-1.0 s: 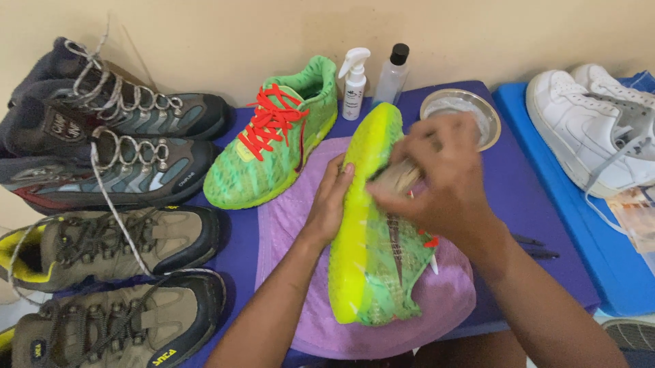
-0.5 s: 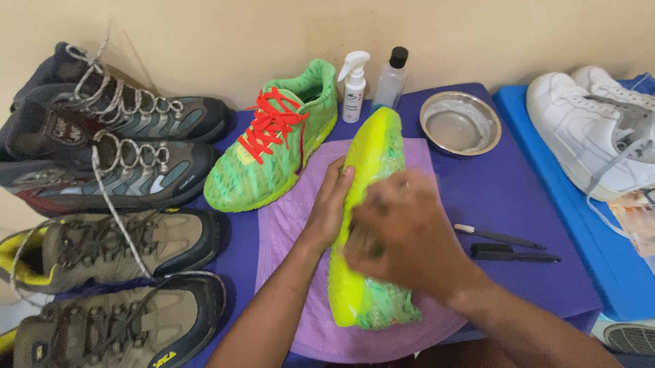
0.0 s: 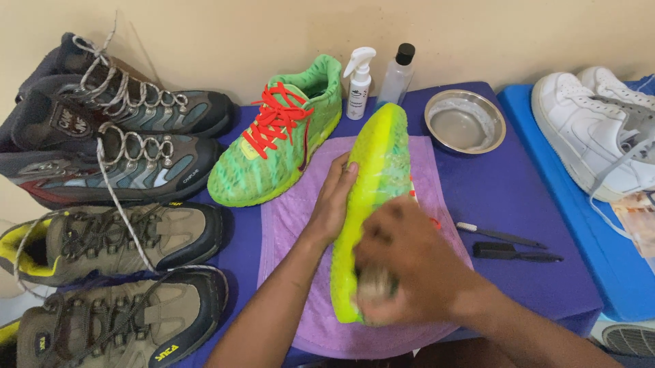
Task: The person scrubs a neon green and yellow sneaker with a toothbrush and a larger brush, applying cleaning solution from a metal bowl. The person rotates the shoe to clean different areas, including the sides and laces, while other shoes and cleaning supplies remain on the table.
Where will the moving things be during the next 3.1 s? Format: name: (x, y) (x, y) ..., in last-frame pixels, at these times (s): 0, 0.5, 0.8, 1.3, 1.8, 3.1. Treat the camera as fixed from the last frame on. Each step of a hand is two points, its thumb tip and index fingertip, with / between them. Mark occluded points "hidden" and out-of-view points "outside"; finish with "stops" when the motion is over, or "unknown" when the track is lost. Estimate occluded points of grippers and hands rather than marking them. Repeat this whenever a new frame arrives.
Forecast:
wooden scrub brush: (376, 279) (389, 296) (381, 221) (392, 239) (414, 228) (382, 269)
left hand: (351, 166)/(357, 153) (351, 167)/(358, 155) (349, 166)/(356, 153) (361, 181)/(357, 154) (367, 192)/(354, 151) (361, 183)/(351, 151)
right hand: (356, 295)/(358, 255) (368, 316)/(368, 273) (357, 235)/(371, 203) (366, 254)/(383, 222) (387, 241)/(403, 220) (355, 272)/(374, 248)

